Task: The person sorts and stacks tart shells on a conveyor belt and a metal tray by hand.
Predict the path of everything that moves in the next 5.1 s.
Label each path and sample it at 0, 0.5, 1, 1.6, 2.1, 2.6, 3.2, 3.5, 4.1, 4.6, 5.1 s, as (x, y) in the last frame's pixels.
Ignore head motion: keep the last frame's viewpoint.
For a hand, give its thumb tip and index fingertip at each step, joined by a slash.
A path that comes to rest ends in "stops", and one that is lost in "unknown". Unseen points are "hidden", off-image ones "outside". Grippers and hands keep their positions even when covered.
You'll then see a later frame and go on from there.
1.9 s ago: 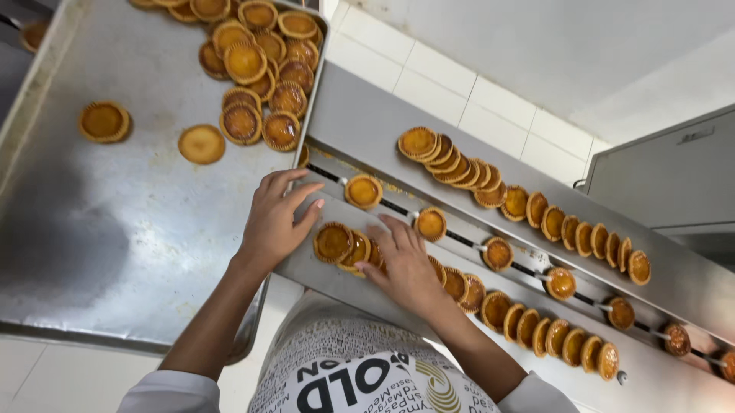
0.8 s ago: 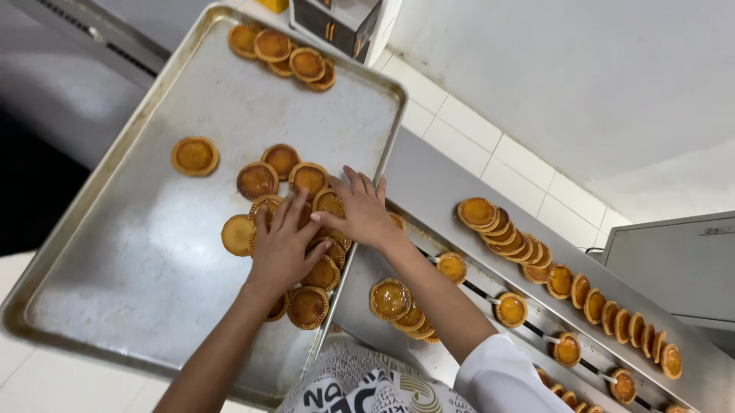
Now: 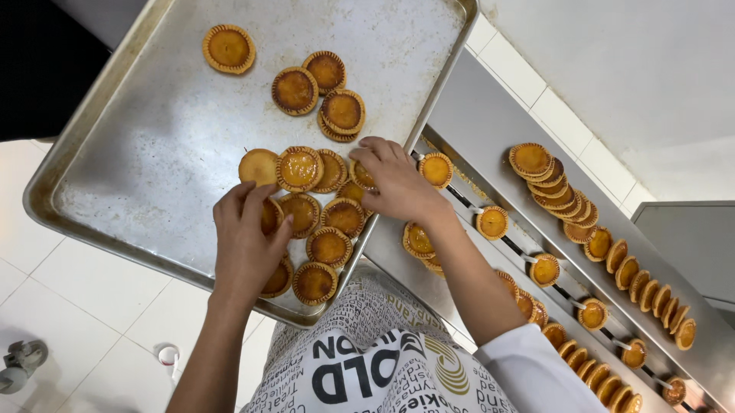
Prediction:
stack of tart shells: (265, 216) (260, 219) (287, 215) (294, 205) (275, 273) (264, 251) (461, 264) (496, 258) (529, 211) (547, 269) (523, 281)
stack of tart shells: (365, 174) (367, 176) (338, 184) (343, 216) (346, 219) (566, 260) (570, 273) (564, 254) (567, 239) hidden hidden
left hand: (287, 218)/(273, 186) (274, 233)/(268, 197) (298, 239)/(311, 198) (305, 226)/(311, 196) (294, 318)/(298, 264) (274, 271)/(271, 231) (458, 243)/(473, 241) (493, 233)/(509, 236) (546, 226)/(534, 192) (554, 296)/(556, 252) (529, 310)/(538, 264)
right hand: (368, 196)/(351, 156) (355, 202)/(349, 163) (368, 202)/(326, 181) (349, 240)/(324, 217) (330, 240)/(323, 237) (551, 264)/(572, 247) (545, 272)/(581, 254) (559, 250)/(571, 235) (572, 231)/(580, 220) (566, 258)/(552, 250) (549, 278)/(541, 264)

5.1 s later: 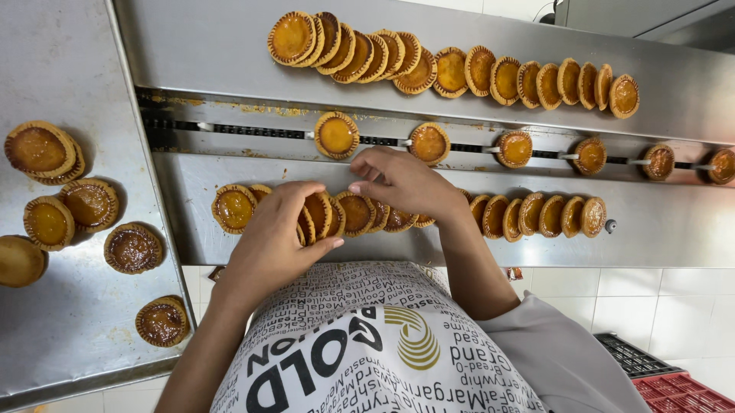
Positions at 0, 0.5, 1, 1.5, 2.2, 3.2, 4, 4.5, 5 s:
stack of tart shells: (312, 218) (259, 202) (330, 221) (312, 228) (304, 204) hidden hidden hidden hidden
golden tart shell: hidden (329, 222) (375, 144) (446, 147) (446, 147) hidden hidden hidden hidden
small stack of tart shells: hidden hidden hidden hidden hidden hidden (73, 221) (153, 217) (153, 268)
left hand: (336, 243)/(322, 186) (298, 216)/(258, 168) (349, 248)/(348, 190) (350, 245)/(334, 188) (287, 183)/(294, 166) (253, 246)/(265, 223) (156, 275)/(130, 243) (159, 264)/(137, 235) (93, 262)/(106, 247)
right hand: (353, 188)/(350, 173) (328, 213)/(332, 207) (380, 160)/(378, 146) (346, 206)/(353, 196) (402, 151)/(397, 128) (323, 242)/(316, 192) (165, 244)/(119, 233) (177, 238)/(141, 207) (176, 286)/(140, 248)

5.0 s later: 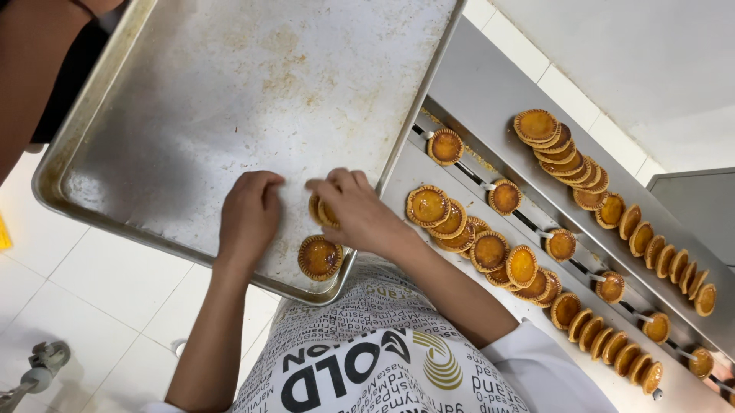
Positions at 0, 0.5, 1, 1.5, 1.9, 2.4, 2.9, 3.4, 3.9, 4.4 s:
small stack of tart shells: (326, 209) (299, 275) (439, 205) (423, 238) (422, 243) (473, 239) (509, 198) (542, 223) (534, 230) (522, 228)
small stack of tart shells: (436, 212) (436, 212) (436, 212) (436, 212) (436, 212) (436, 212) (436, 212) (344, 200) (345, 205) (353, 205)
left hand: (272, 190)/(281, 182) (256, 220)/(253, 205) (310, 206)/(302, 189) (222, 205)/(199, 174) (219, 199)/(209, 176) (274, 199)/(276, 176) (314, 196)/(315, 172) (352, 200)/(351, 170) (357, 231)/(355, 178) (365, 238)/(364, 178)
right hand: (328, 231)/(311, 191) (298, 303)/(274, 267) (449, 202)/(425, 166) (398, 251)/(413, 204) (398, 261)/(411, 210) (452, 253)/(473, 207) (478, 201)/(512, 161) (569, 220)/(538, 197) (565, 224)/(527, 202) (541, 224)/(529, 209)

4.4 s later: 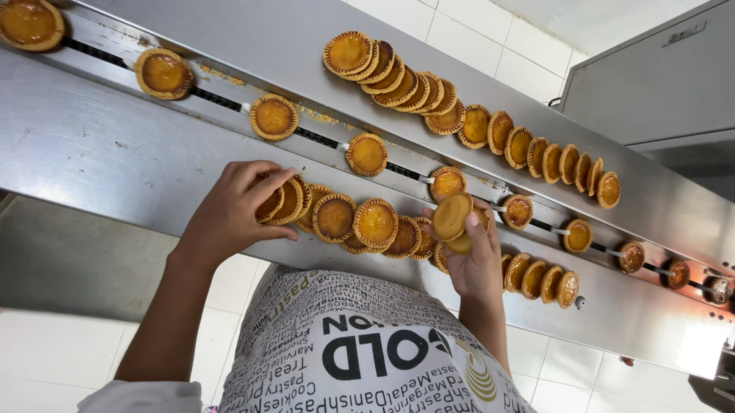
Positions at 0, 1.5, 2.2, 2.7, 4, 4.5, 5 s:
small stack of tart shells: (456, 220) (441, 229) (440, 232) (439, 231) (437, 228) (452, 228) (463, 226)
small stack of tart shells: (281, 200) (194, 155) (202, 95) (209, 94) hidden hidden hidden
small stack of tart shells: (376, 223) (376, 223) (376, 223) (376, 223) (374, 224) (383, 238) (379, 193)
left hand: (297, 236)/(293, 171) (137, 121)/(198, 134) (230, 119)/(199, 62) (237, 118)/(211, 60) (371, 259)/(391, 205) (383, 262)/(405, 231) (386, 187)/(393, 159)
right hand: (476, 216)/(465, 201) (441, 228)/(445, 206) (437, 231)/(443, 209) (436, 230)/(439, 210) (430, 230)/(438, 207) (458, 225)/(457, 211) (484, 223)/(476, 208)

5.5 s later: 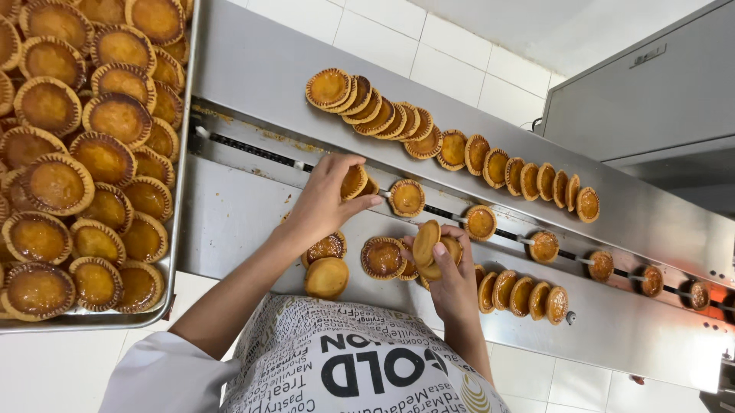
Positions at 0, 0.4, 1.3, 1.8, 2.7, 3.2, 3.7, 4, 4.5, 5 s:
small stack of tart shells: (434, 248) (441, 245) (418, 232) (410, 232) (401, 266) (391, 280) (450, 232) (424, 249) (392, 258) (380, 250)
golden tart shell: (326, 278) (326, 278) (370, 275) (329, 186) (463, 218) (463, 218) hidden hidden hidden hidden
pair of tart shells: hidden hidden (298, 226) (298, 226) (307, 223) (312, 219) (365, 192) (350, 174) hidden hidden
left hand: (378, 199)/(362, 161) (336, 220)/(351, 203) (361, 288)/(365, 281) (322, 205)/(327, 197) (308, 258)/(326, 228) (304, 249)/(315, 210) (361, 212)/(361, 180) (351, 201)/(348, 161) (328, 238)/(324, 217) (333, 243)/(330, 231)
right hand: (438, 243)/(437, 230) (432, 244)/(447, 231) (403, 239)/(424, 218) (380, 238)/(402, 210) (392, 286)/(384, 243) (396, 299)/(380, 267) (433, 233)/(458, 212) (406, 261)/(420, 224) (380, 276)/(381, 232) (364, 273)/(373, 227)

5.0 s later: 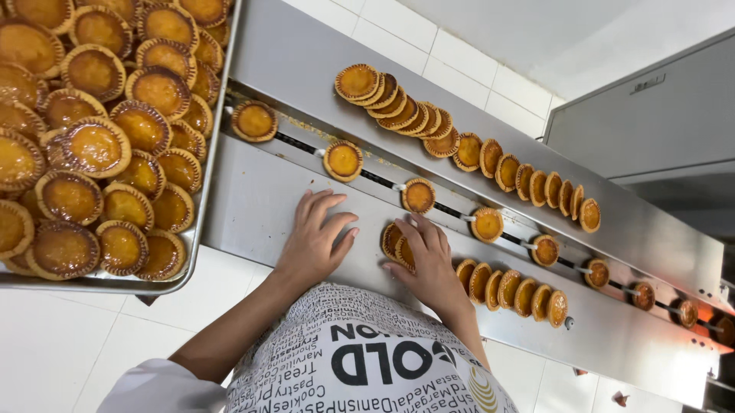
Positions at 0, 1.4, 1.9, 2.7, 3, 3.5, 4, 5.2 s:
stack of tart shells: hidden (146, 246) (143, 217) (88, 190) (96, 176) (149, 183) (158, 166) (106, 193)
tall stack of tart shells: hidden (159, 109) (158, 107) (179, 69) (179, 73) (179, 42) (194, 20) (354, 22)
left hand: (356, 232)/(353, 219) (186, 259)/(144, 219) (179, 228)/(146, 183) (123, 200)/(115, 173) (128, 198)/(122, 154) (183, 198)/(174, 164) (181, 200)/(177, 158) (66, 175)/(131, 171)
right hand: (383, 265)/(396, 221) (120, 136)/(140, 121) (142, 104)/(159, 75) (142, 119)/(158, 67) (166, 120)/(162, 76) (172, 96)/(173, 52) (180, 63)/(175, 15) outside

